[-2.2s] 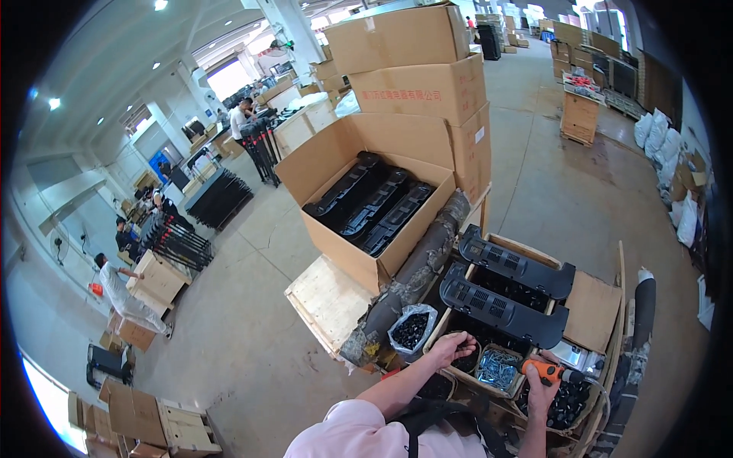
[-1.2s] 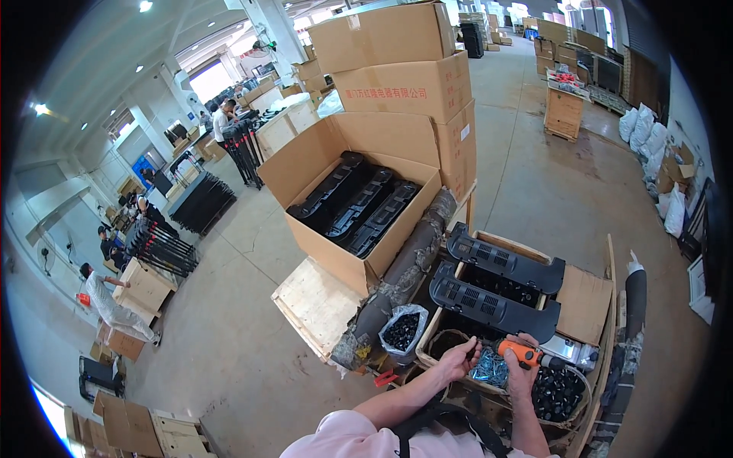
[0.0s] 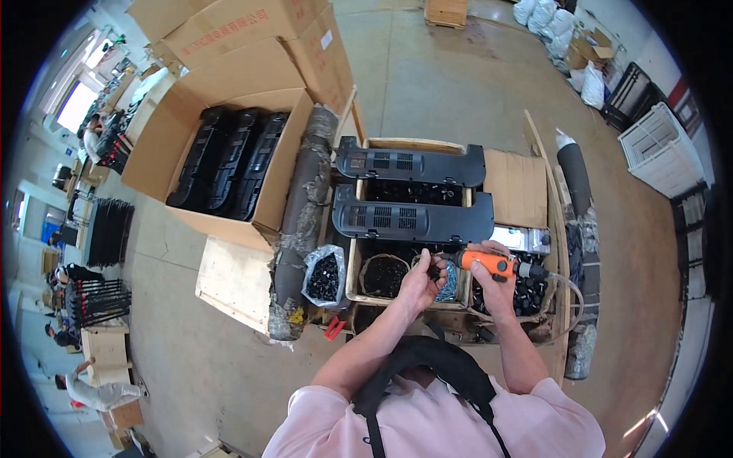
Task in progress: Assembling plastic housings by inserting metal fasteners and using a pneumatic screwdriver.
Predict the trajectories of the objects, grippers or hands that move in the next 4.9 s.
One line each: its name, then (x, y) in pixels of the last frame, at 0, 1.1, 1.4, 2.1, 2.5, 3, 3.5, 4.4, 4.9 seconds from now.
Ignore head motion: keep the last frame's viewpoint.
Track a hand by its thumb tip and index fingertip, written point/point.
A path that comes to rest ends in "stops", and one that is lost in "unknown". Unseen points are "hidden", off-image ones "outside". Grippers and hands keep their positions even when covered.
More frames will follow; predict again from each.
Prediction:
orange pneumatic screwdriver: (489, 263) (500, 241) (491, 238) (486, 236) (502, 238) (501, 257) (499, 260) (494, 264) (495, 258)
left hand: (426, 251)/(439, 257) (457, 240)/(453, 253) (455, 239)/(453, 254) (455, 239)/(452, 254) (453, 240)/(453, 253) (429, 260)/(439, 261) (436, 264)/(444, 266) (438, 256)/(443, 259) (441, 251)/(448, 255)
right hand: (474, 265)/(485, 243) (484, 242)/(494, 223) (475, 243)/(482, 225) (472, 241)/(477, 225) (482, 243)/(490, 221) (486, 258)/(494, 239) unknown

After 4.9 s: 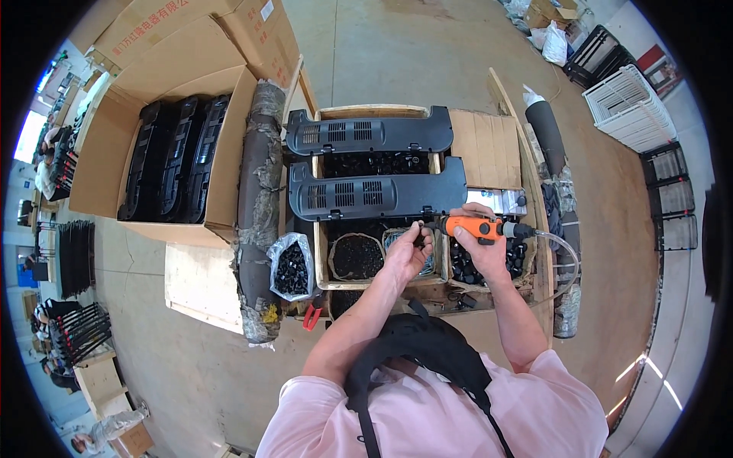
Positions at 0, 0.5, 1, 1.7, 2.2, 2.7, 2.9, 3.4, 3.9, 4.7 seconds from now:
orange pneumatic screwdriver: (475, 228) (467, 210) (452, 201) (459, 197) (439, 223) (434, 225) (430, 222) (417, 228) (402, 232) (398, 226)
handful of small black screws: (419, 242) hidden hidden hidden hidden hidden hidden hidden (347, 249) (352, 243)
left hand: (414, 222)/(422, 225) (408, 211)/(414, 222) (408, 209)/(412, 219) (405, 214)/(410, 223) (379, 238)/(386, 235) (368, 237)/(375, 233) (365, 238)/(372, 236) (362, 231)/(368, 240) (342, 227)/(351, 233) (345, 224)/(353, 229)
right hand: (458, 231)/(466, 208) (449, 214)/(457, 192) (434, 210)/(437, 191) (439, 206)/(445, 180) (426, 229)/(430, 204) (420, 228)/(422, 204) (416, 228)/(418, 205) (405, 235)/(413, 210) (385, 236)/(394, 210) (380, 233)/(389, 206)

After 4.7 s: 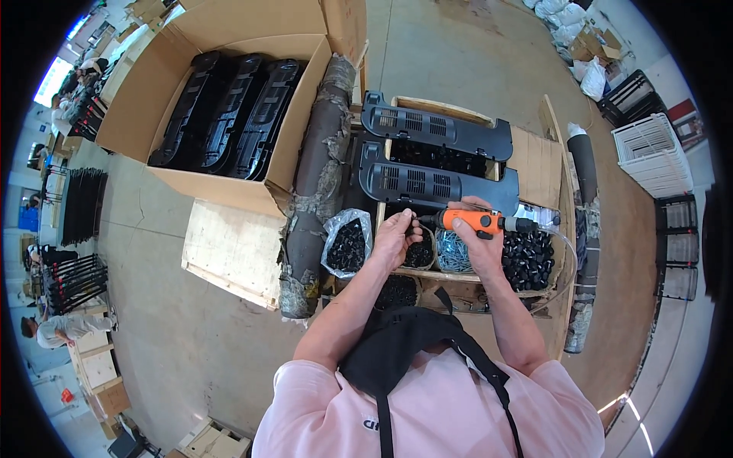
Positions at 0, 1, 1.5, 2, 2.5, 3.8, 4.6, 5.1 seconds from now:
orange pneumatic screwdriver: (473, 220) (471, 209) (458, 201) (444, 196) (445, 200) (450, 197) (465, 207) (465, 206)
left hand: (407, 210)/(413, 217) (409, 213)/(420, 213) (406, 194)/(421, 212) (406, 195)/(420, 211) (406, 198)/(421, 213) (415, 224)/(419, 223) (405, 211)/(412, 213) (405, 212)/(412, 211)
right hand: (457, 222)/(466, 200) (453, 209)/(464, 189) (440, 204)/(450, 183) (427, 202)/(432, 184) (428, 207)/(433, 183) (431, 205)/(437, 182) (448, 212)/(453, 189) (447, 211)/(453, 188)

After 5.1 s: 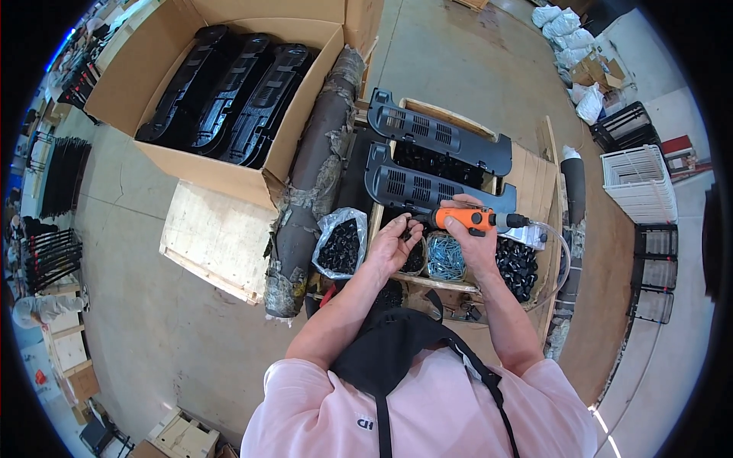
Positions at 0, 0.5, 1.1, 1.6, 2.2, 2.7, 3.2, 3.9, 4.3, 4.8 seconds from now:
orange pneumatic screwdriver: (467, 219) (466, 219) (451, 205) (434, 205) (462, 204) (491, 212) (489, 238) (520, 225) stops
black vented plastic housing: (442, 191) (442, 191) (442, 191) (438, 189) (437, 192) (440, 221) (446, 245) stops
black vented plastic housing: (443, 135) (443, 135) (443, 135) (443, 135) (443, 135) (443, 135) (444, 138) (440, 169) stops
handful of small black screws: (405, 234) (407, 232) hidden hidden hidden hidden hidden (443, 220) (453, 218) (458, 220)
left hand: (401, 216)/(408, 216) (400, 215)/(409, 215) (410, 216)/(417, 220) (414, 210)/(418, 220) (412, 207)/(416, 223) (428, 212)/(436, 218) (434, 153)/(437, 160) (443, 199)/(450, 209) (459, 202)/(466, 204) (463, 199)/(469, 205)
right hand: (449, 221)/(456, 199) (447, 223)/(454, 198) (432, 210)/(441, 186) (417, 211)/(421, 192) (441, 206)/(450, 177) (475, 211)/(486, 195) (474, 236)/(487, 218) (508, 223)/(517, 208) (520, 220)/(526, 206) (517, 220)/(523, 206)

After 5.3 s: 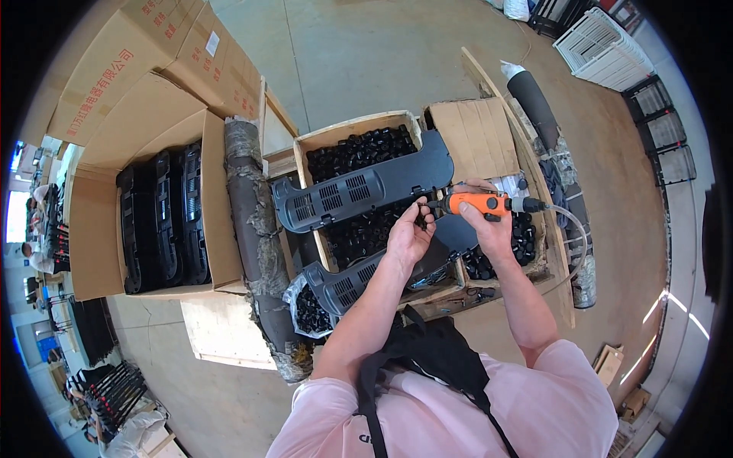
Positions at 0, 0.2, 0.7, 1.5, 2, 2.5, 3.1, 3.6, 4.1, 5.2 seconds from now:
orange pneumatic screwdriver: (480, 204) (484, 199) (479, 183) (459, 181) (458, 180) (459, 186) (467, 172) (472, 192) (469, 200) (462, 190)
handful of small black screws: (421, 220) (424, 219) hidden hidden hidden hidden hidden (406, 225) (407, 227) hidden
left hand: (413, 202)/(423, 199) (416, 201)/(426, 198) (408, 206)/(414, 206) (415, 194)/(412, 205) (415, 193)/(412, 204) (419, 195)/(416, 207) (417, 198)/(416, 209) (406, 205)/(415, 210) (402, 200)/(413, 208) (399, 203)/(405, 208)
right hand: (464, 206)/(471, 183) (468, 200)/(474, 179) (460, 187)/(467, 165) (442, 190)/(445, 170) (440, 190)/(443, 169) (444, 193)/(447, 169) (449, 181)/(453, 155) (455, 196)/(458, 172) (454, 205)/(458, 180) (444, 196)/(451, 171)

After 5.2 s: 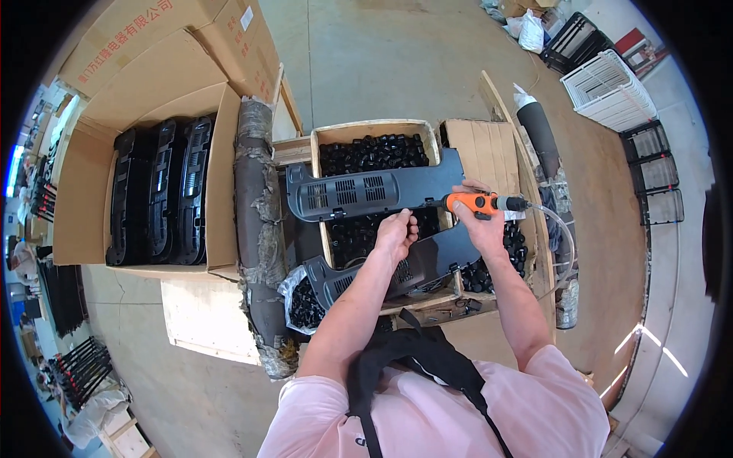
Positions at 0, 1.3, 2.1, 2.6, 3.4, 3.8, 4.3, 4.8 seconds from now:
orange pneumatic screwdriver: (474, 203) (454, 195) (440, 205) (422, 213) (398, 199) (383, 199) (379, 201) (371, 201)
handful of small black screws: hidden hidden (383, 241) (371, 239) (364, 239) hidden hidden hidden
left hand: (406, 208)/(411, 214) (407, 205)/(415, 213) (377, 222)/(386, 220) (360, 218)/(373, 218) (345, 214)/(367, 219) (341, 205)/(367, 216) stops
right hand: (457, 206)/(465, 184) (439, 203)/(442, 182) (423, 212)/(425, 186) (405, 220)/(407, 192) (380, 209)/(382, 182) (367, 210)/(368, 184) (364, 212)/(362, 188) (358, 216)/(354, 190)

